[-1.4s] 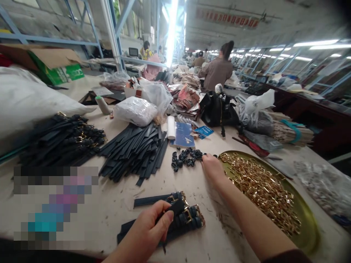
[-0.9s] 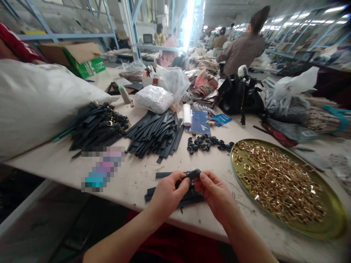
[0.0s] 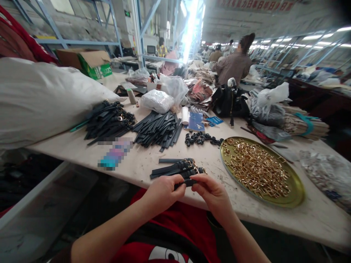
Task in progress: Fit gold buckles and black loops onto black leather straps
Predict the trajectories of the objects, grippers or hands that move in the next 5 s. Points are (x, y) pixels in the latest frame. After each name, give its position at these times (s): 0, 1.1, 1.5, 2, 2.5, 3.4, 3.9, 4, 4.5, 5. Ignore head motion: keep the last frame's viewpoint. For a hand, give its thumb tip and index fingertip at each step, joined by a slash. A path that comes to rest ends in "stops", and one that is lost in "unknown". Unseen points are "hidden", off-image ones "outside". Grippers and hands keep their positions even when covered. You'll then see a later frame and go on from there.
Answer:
black leather strap with gold buckle: (185, 183) (185, 176) (187, 180) (183, 194) (189, 182) (188, 177) (187, 186) (187, 187) (187, 190) (185, 181)
small black loop: (192, 182) (193, 173) hidden hidden hidden hidden hidden hidden hidden (202, 176)
left hand: (184, 186)/(182, 194) (185, 179)/(188, 175) (185, 182)/(182, 177) (185, 194)/(182, 192) (186, 189)/(189, 185) (184, 183)/(182, 186) (184, 189)/(186, 186) (183, 191)/(186, 186) (183, 193)/(187, 182) (183, 181)/(187, 180)
right hand: (194, 187)/(192, 180) (193, 173)/(191, 171) (199, 176)/(190, 178) (190, 195)/(183, 195) (192, 178)/(196, 178) (203, 172)/(192, 173) (185, 190)/(186, 184) (185, 191)/(186, 186) (185, 194)/(184, 189) (202, 178)/(202, 176)

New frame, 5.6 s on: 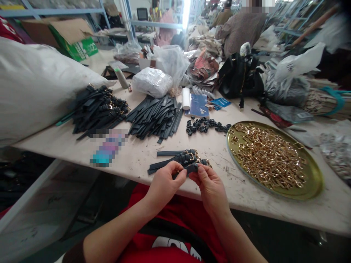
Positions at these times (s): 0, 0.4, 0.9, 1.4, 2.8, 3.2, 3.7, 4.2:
black leather strap with gold buckle: (186, 170) (185, 177) (187, 178) (190, 174) (191, 209) (194, 207) (190, 168) hidden
small black loop: (196, 168) (195, 175) (193, 175) (190, 173) hidden hidden hidden hidden
left hand: (185, 172)/(182, 176) (183, 182)/(182, 185) (184, 182)/(188, 180) (185, 174)/(186, 168) (189, 214)/(196, 207) (190, 213)/(185, 225) (187, 176)/(184, 169) (175, 168)/(177, 152)
right hand: (199, 168)/(197, 166) (198, 176)/(196, 173) (193, 176)/(192, 174) (196, 169)/(191, 171) (192, 206)/(193, 206) (194, 208)/(192, 208) (198, 167)/(195, 159) (186, 161)/(185, 150)

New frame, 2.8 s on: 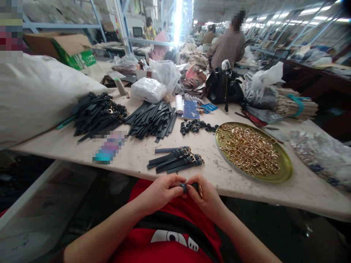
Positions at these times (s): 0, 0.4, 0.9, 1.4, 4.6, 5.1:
black leather strap with gold buckle: (186, 188) (189, 187) (185, 159) hidden hidden hidden
smartphone with colorful screen: (109, 148) (109, 148) (109, 148) (109, 148) hidden (220, 161)
left hand: (185, 190)/(190, 187) (185, 191)/(182, 202) (182, 165)/(180, 160) (171, 161)/(173, 148) unknown
right hand: (187, 186)/(188, 187) (189, 188)/(187, 189) (191, 156)/(189, 151) (181, 155)/(180, 147) unknown

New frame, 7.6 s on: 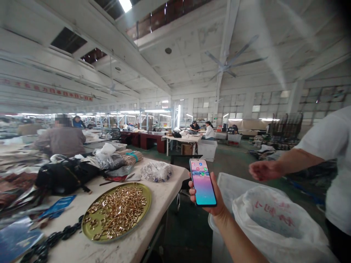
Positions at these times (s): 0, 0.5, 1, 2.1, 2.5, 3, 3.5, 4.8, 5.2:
smartphone with colorful screen: (202, 183) (212, 187) hidden hidden hidden hidden hidden hidden hidden
gold buckle: hidden hidden hidden hidden hidden hidden hidden (87, 229) outside
right hand: (211, 173)/(191, 175) (226, 176)/(199, 176) outside outside outside outside outside (88, 232)/(89, 230) outside

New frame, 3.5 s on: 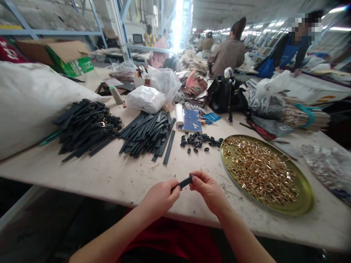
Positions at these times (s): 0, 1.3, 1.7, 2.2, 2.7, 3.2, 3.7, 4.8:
black leather strap: (177, 188) (186, 180) (192, 195) (191, 207) (189, 201) (190, 198) (185, 176) (184, 209)
gold buckle: hidden (226, 148) (205, 184) (195, 203) (190, 202) (190, 197) (182, 177) (180, 208)
small black loop: hidden hidden hidden hidden hidden hidden (206, 147) (198, 205)
left hand: (180, 187)/(180, 195) (193, 175)/(191, 185) (197, 194)/(199, 202) (194, 212)/(195, 217) (189, 204)/(189, 212) (194, 200)/(187, 207) (188, 176)/(187, 183) (190, 213)/(188, 201)
right hand: (193, 178)/(191, 175) (226, 151)/(227, 150) (207, 185)/(199, 180) (199, 206)/(199, 203) (198, 194)/(194, 203) (193, 195)/(195, 200) (207, 149)/(207, 150) (199, 207)/(196, 201)

